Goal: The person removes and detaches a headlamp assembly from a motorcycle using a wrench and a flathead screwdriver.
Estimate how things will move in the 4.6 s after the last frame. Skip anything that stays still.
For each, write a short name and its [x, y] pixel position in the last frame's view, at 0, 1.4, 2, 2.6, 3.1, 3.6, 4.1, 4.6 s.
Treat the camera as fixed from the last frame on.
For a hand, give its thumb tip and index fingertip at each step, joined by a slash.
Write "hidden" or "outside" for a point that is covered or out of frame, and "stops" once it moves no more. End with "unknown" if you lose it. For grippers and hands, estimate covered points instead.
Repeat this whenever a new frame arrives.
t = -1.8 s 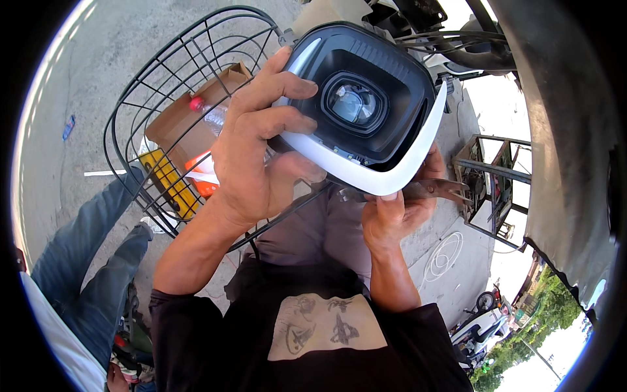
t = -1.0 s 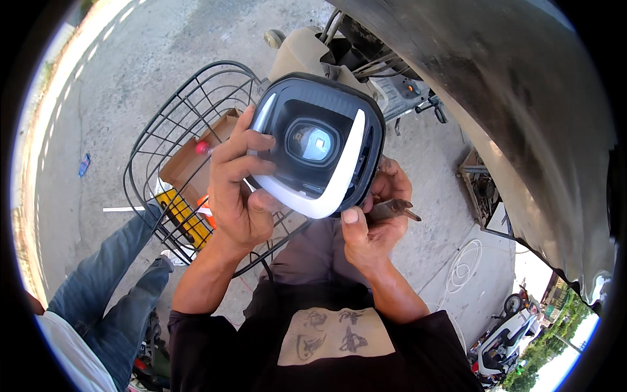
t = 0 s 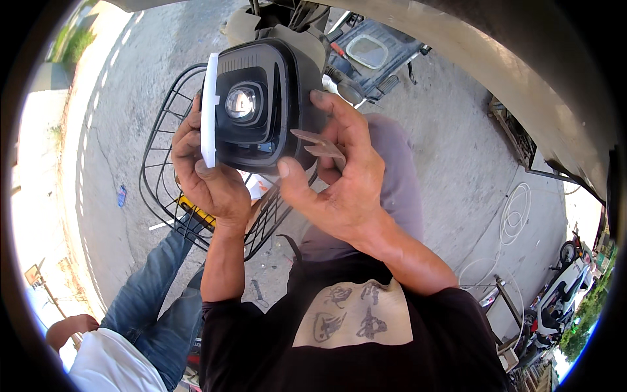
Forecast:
clear headlamp cover with white U-shaped trim: [210, 110] [258, 116] [258, 116] [261, 118] [269, 112] [262, 112] [264, 108] [258, 99]
forked metal pry tool: [331, 152] [365, 150] [368, 150] [366, 152] [364, 154] [368, 151] [367, 151] [372, 148]
left hand: [198, 160]/[207, 132] [307, 166]/[270, 147] [305, 173]/[266, 150] [306, 186]/[271, 152] [309, 165]/[283, 143] [291, 160]/[269, 140] [299, 162]/[251, 136] [289, 148]/[249, 127]
right hand: [282, 166]/[321, 94] [321, 152]/[355, 98] [319, 154]/[358, 97] [320, 154]/[364, 94] [320, 154]/[360, 96] [323, 151]/[359, 95] [321, 150]/[360, 98] [338, 172]/[370, 113]

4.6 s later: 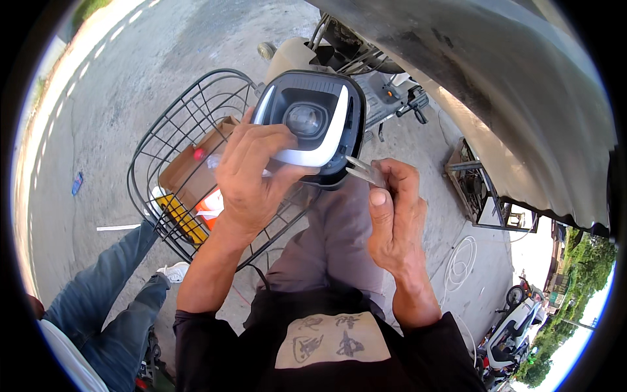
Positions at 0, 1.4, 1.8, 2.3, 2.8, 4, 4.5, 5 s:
clear headlamp cover with white U-shaped trim: [304, 122] [292, 122] [292, 128] [294, 133] [292, 136] [281, 117] [283, 116] [288, 132]
forked metal pry tool: [382, 181] [393, 169] [398, 180] [403, 198] [412, 236] [412, 202] [361, 172] [367, 170]
left hand: [316, 170]/[290, 143] [303, 171]/[279, 144] [301, 176]/[276, 147] [303, 186]/[278, 152] [301, 191]/[278, 153] [281, 154]/[268, 138] [284, 157]/[271, 137] [287, 168]/[277, 150]
right hand: [355, 196]/[382, 156] [397, 192]/[398, 154] [398, 196]/[398, 159] [397, 214]/[389, 171] [414, 235]/[403, 220] [394, 169]/[393, 150] [315, 151]/[364, 111] [327, 164]/[370, 119]

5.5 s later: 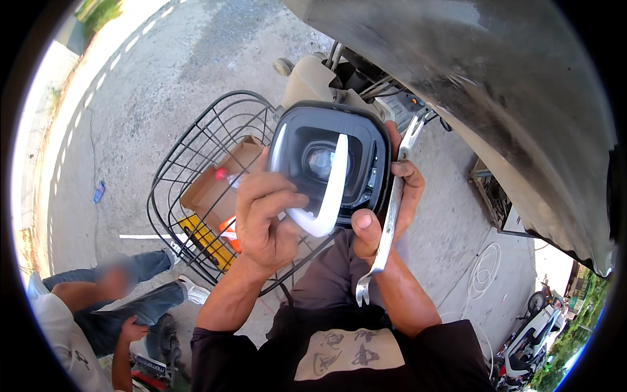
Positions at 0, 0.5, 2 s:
clear headlamp cover with white U-shaped trim: [309, 180] [300, 185] [331, 163]
left hand: [301, 209]/[301, 198] [288, 214]/[287, 203] [337, 212]/[313, 182]
right hand: [357, 218]/[395, 159] [344, 226]/[391, 169] [375, 210]/[396, 152]

